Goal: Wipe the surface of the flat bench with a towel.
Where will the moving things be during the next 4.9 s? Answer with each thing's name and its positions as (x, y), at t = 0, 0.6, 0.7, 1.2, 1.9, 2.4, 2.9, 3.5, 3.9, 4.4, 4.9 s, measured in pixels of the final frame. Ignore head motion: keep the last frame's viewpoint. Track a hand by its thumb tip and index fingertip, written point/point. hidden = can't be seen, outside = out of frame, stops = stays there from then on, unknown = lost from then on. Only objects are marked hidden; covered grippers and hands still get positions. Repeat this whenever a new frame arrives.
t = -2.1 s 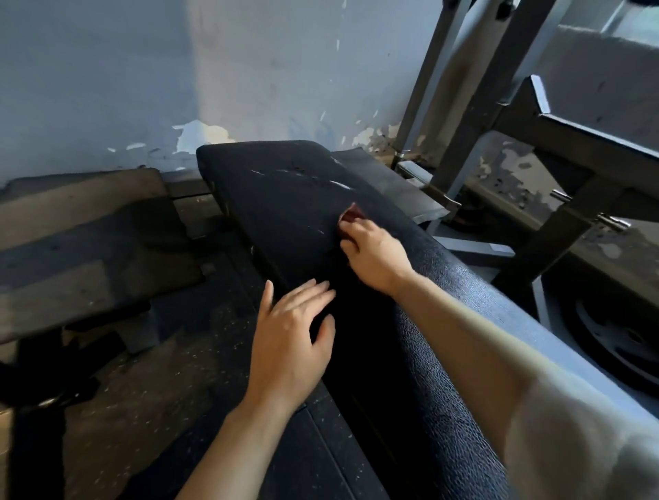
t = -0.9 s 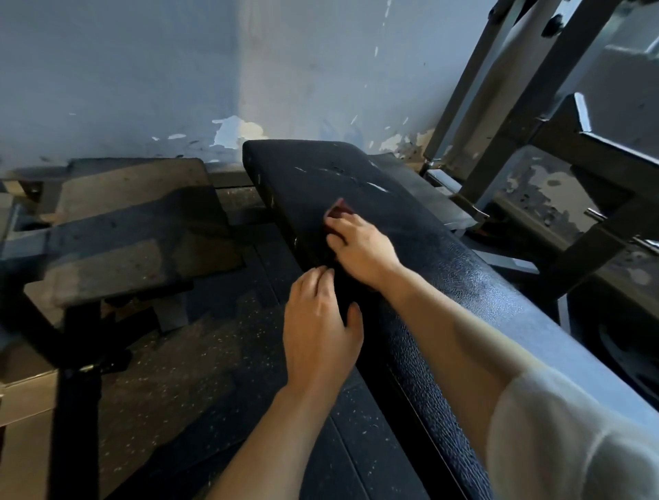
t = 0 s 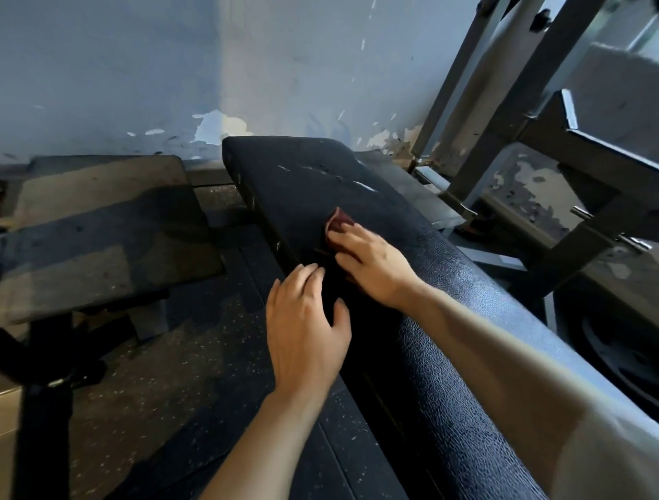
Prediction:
dark red towel: (340, 228) (422, 213) (400, 205) (347, 189) (371, 177) (319, 177) (306, 169) (276, 189) (311, 218) (315, 247) (407, 357)
left hand: (337, 299)/(321, 268) (354, 295)/(349, 270) (358, 288)/(348, 261) (339, 257)/(335, 237) (327, 246)/(322, 225) (319, 242)/(317, 222) (292, 241)/(273, 213) (292, 248)/(275, 221) (309, 265)/(297, 231) (310, 281)/(301, 260) (410, 340)/(390, 305)
right hand: (339, 251)/(331, 229) (412, 233)/(408, 212) (392, 228)/(385, 206) (349, 212)/(339, 188) (365, 194)/(357, 175) (325, 201)/(313, 179) (308, 191)/(295, 170) (284, 216)/(263, 195) (320, 255)/(298, 226) (325, 285)/(300, 249) (420, 352)/(419, 329)

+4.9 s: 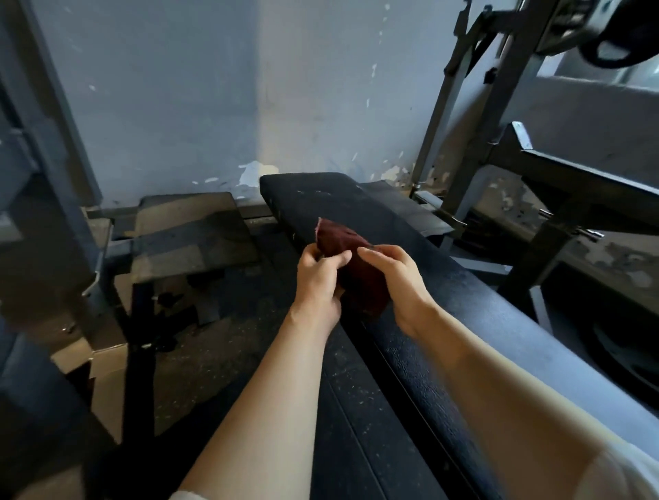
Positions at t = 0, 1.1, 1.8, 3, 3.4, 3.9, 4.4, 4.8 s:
dark red towel: (351, 266) (364, 381) outside (396, 431) (386, 412) (360, 380) (351, 351) (320, 292)
left hand: (350, 254)/(342, 241) (353, 357)/(341, 363) outside (397, 416)/(395, 403) (396, 402)/(389, 388) (362, 363)/(360, 349) (352, 346)/(351, 333) (322, 290)/(321, 277)
right hand: (354, 258)/(360, 255) (475, 400)/(474, 368) (476, 421)/(456, 383) (413, 364)/(403, 341) (412, 363)/(403, 340) (413, 360)/(403, 337) (387, 334)/(384, 315) (341, 267)/(338, 247)

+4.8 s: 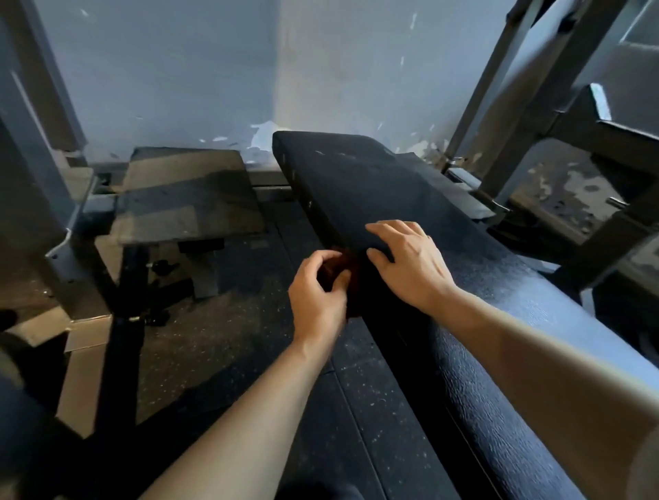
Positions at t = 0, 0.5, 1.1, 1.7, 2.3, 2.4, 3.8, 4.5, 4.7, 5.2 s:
dark red towel: (341, 277) (338, 285) (304, 213) (301, 211) (301, 199) (304, 214) (294, 187) (290, 189) (284, 174) (288, 181)
left hand: (345, 275)/(344, 258) (345, 281)/(343, 265) (310, 221)/(310, 201) (305, 211)/(307, 199) (305, 214)/(307, 198) (311, 220)/(312, 205) (300, 192)/(296, 177) (295, 197)/(291, 177) (288, 178)/(283, 164) (293, 183)/(292, 173)
right hand: (371, 248)/(368, 220) (355, 226)/(346, 215) (331, 192)/(325, 186) (330, 192)/(323, 181) (329, 191)/(321, 180) (330, 191)/(322, 182) (312, 165)/(301, 156) (311, 164)/(300, 156) (312, 164)/(299, 155) (309, 162)/(297, 151)

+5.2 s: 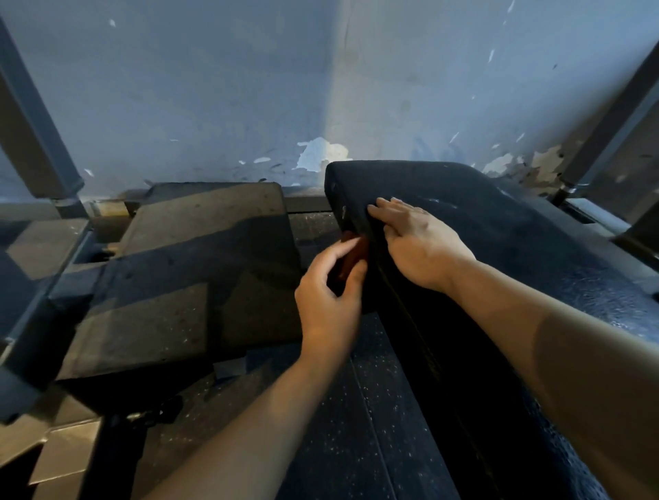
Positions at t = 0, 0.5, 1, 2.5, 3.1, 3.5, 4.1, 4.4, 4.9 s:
dark red towel: (353, 257) (355, 263) (329, 205) (319, 197) (328, 192) (326, 196) (326, 176) (333, 210) (337, 227)
left hand: (363, 263)/(360, 242) (351, 262)/(354, 231) (334, 211)/(328, 190) (320, 189)/(309, 183) (331, 199)/(328, 179) (328, 213)/(332, 193) (328, 181)/(324, 164) (331, 218)/(331, 188) (335, 238)/(338, 228)
right hand: (388, 220)/(367, 198) (384, 219)/(364, 199) (371, 217)/(362, 193) (363, 209)/(355, 183) stops

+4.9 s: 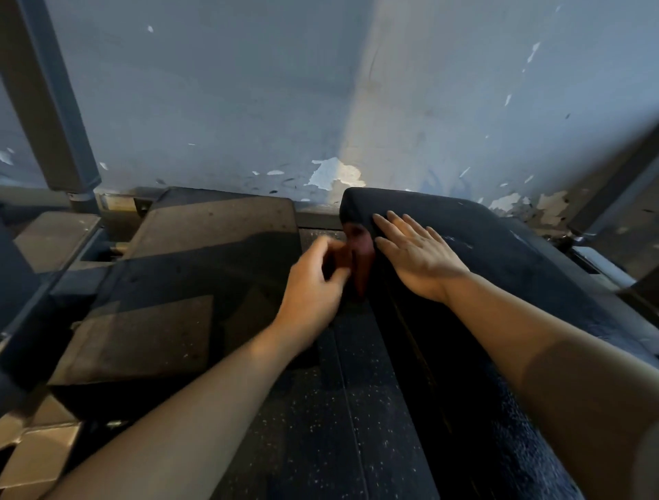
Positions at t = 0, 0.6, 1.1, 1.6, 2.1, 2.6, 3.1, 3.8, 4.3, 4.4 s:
dark red towel: (353, 256) (346, 263) (401, 254) (393, 274) (396, 244) (388, 220) (388, 203) (426, 201) (446, 197) (449, 198)
left hand: (349, 266)/(354, 257) (343, 268)/(345, 259) (400, 270)/(403, 244) (380, 287)/(384, 252) (403, 288)/(377, 224) (400, 286)/(384, 231) (400, 284)/(386, 230) (424, 254)/(434, 213) (449, 248)/(438, 218) (452, 249)/(441, 220)
right hand: (380, 238)/(375, 210) (412, 226)/(412, 231) (422, 240)/(398, 236) (392, 280)/(387, 245) (385, 257)/(376, 219) (384, 228)/(373, 202) (397, 215)/(380, 196) (424, 218)/(412, 195) (445, 209)/(434, 191) (453, 209)/(444, 193)

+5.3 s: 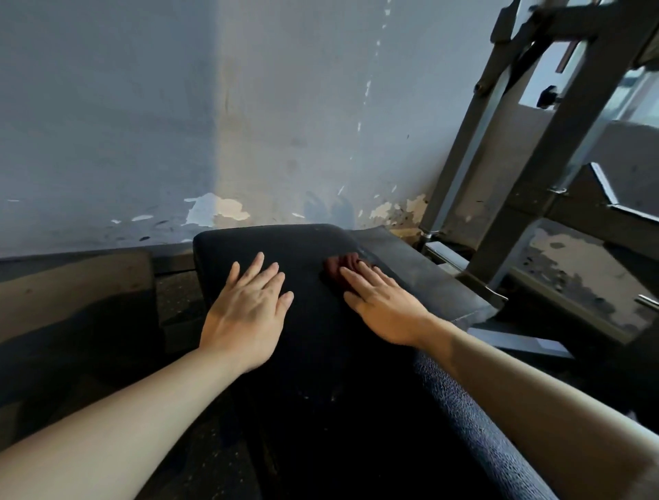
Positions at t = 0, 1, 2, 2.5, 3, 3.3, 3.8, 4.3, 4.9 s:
dark red towel: (346, 269) (338, 241) (285, 223) (287, 225) (218, 231) (342, 243) (335, 304) (307, 392) (394, 491)
left hand: (291, 284)/(282, 261) (288, 280)/(278, 259) (272, 281)/(270, 254) (271, 280)/(266, 249) (236, 281)/(223, 256) (238, 288)/(217, 257) (269, 407)/(235, 349) (293, 479)/(250, 396) outside/(262, 453)
right hand: (346, 291)/(344, 264) (324, 254)/(328, 247) (278, 234)/(278, 229) (286, 237)/(281, 223) (222, 252)/(212, 236) (341, 260)/(336, 240) (333, 326)/(326, 294) (313, 441)/(295, 378) outside/(387, 462)

